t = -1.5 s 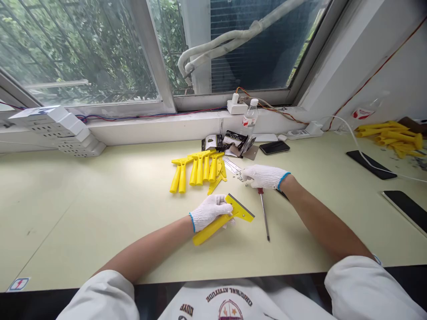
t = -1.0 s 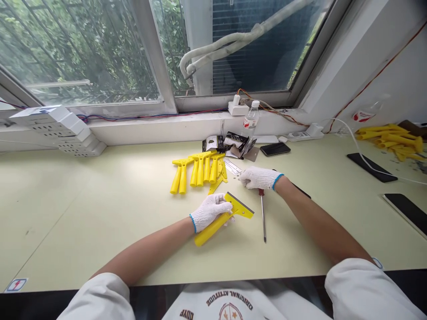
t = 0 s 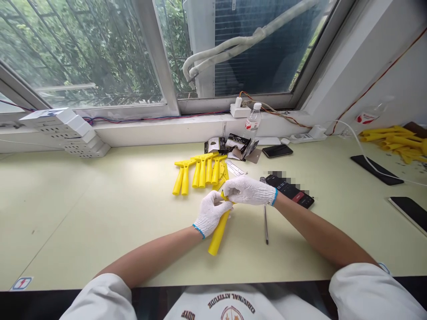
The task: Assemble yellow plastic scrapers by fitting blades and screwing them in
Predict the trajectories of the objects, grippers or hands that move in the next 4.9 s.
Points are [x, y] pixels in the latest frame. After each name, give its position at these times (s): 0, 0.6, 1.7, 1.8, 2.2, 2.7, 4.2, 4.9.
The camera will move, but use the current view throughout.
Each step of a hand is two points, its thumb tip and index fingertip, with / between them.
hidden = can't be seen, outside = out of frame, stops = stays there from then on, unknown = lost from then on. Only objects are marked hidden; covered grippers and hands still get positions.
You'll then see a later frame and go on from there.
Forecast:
yellow plastic scraper with blade: [221, 224] [222, 226] [218, 217] stops
screwdriver with purple and red handle: [265, 212] [265, 212] [279, 198] [280, 197] [277, 168] [257, 181] [259, 182] [260, 183]

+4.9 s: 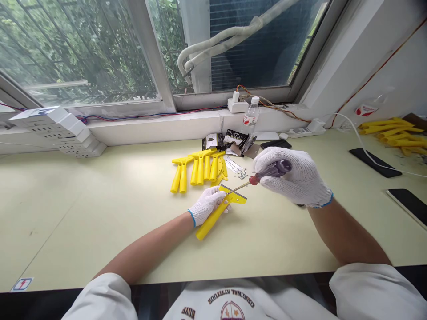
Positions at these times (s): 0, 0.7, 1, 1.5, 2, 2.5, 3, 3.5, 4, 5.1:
right hand: [255, 179]/[258, 175] [254, 180]/[257, 174] [254, 180]/[258, 173] [253, 177]/[256, 172] [254, 179]/[256, 173] [253, 180]/[255, 173] [255, 177]/[258, 171] [250, 178]/[252, 172] stops

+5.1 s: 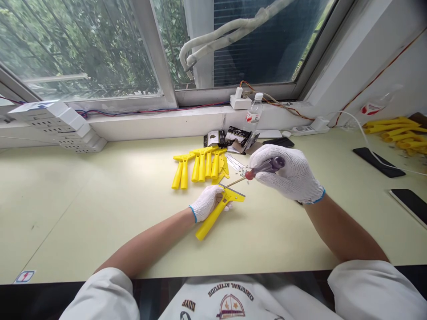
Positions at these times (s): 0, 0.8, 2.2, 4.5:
right hand: [250, 177]/[254, 171] [251, 178]/[254, 173] [249, 179]/[251, 175] [261, 181]/[264, 177]

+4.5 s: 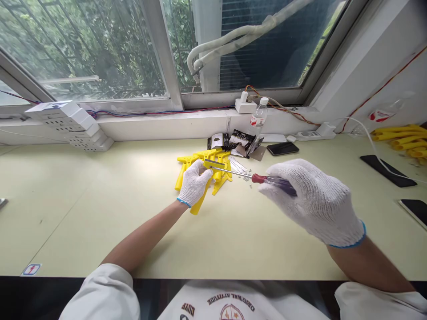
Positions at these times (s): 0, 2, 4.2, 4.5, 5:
yellow plastic scraper with blade: hidden [199, 187] [218, 220] stops
screwdriver with purple and red handle: [256, 179] [251, 172] [263, 194] [263, 192] [266, 191]
right hand: [265, 186]/[268, 182] [259, 175]/[254, 175] [277, 188]/[271, 193] [267, 188]/[281, 185] [271, 186]/[277, 189]

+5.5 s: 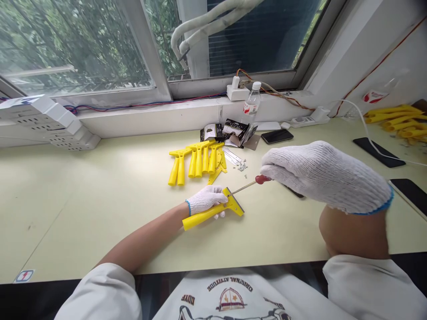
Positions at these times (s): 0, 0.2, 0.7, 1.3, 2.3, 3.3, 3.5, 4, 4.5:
screwdriver with purple and red handle: [260, 180] [255, 178] [254, 179] [257, 178] [257, 180] [259, 182] [258, 177] [286, 157] [264, 183]
left hand: [228, 202]/[226, 200] [228, 202]/[227, 199] [229, 202]/[228, 199] [228, 201]/[228, 198] [229, 201]/[228, 198] [228, 201]/[228, 198] [228, 202]/[228, 199] [229, 199]/[230, 196] [229, 189]/[227, 192]
right hand: [265, 172]/[267, 174] [267, 174]/[262, 179] [264, 175]/[258, 181] [270, 173]/[263, 176] [263, 175]/[267, 175] [265, 178]/[266, 182] [262, 168]/[260, 177] [287, 137]/[290, 133] [246, 158]/[254, 161]

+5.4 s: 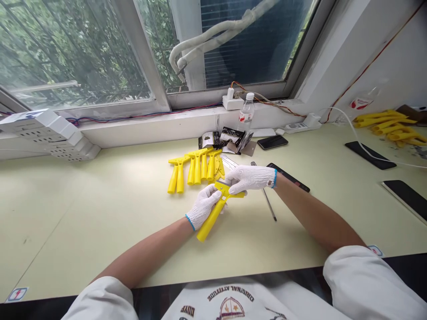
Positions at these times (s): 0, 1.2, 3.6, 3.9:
yellow plastic scraper with blade: [216, 212] [185, 195] [155, 180] [155, 180]
yellow plastic scraper body: [181, 175] [181, 175] [208, 200] [219, 211]
left hand: [224, 191]/[224, 191] [189, 199]/[182, 206] [218, 197]/[218, 193] [228, 213]/[231, 207]
right hand: [232, 191]/[234, 190] [239, 175]/[240, 176] [227, 170]/[229, 163] [228, 169]/[230, 163]

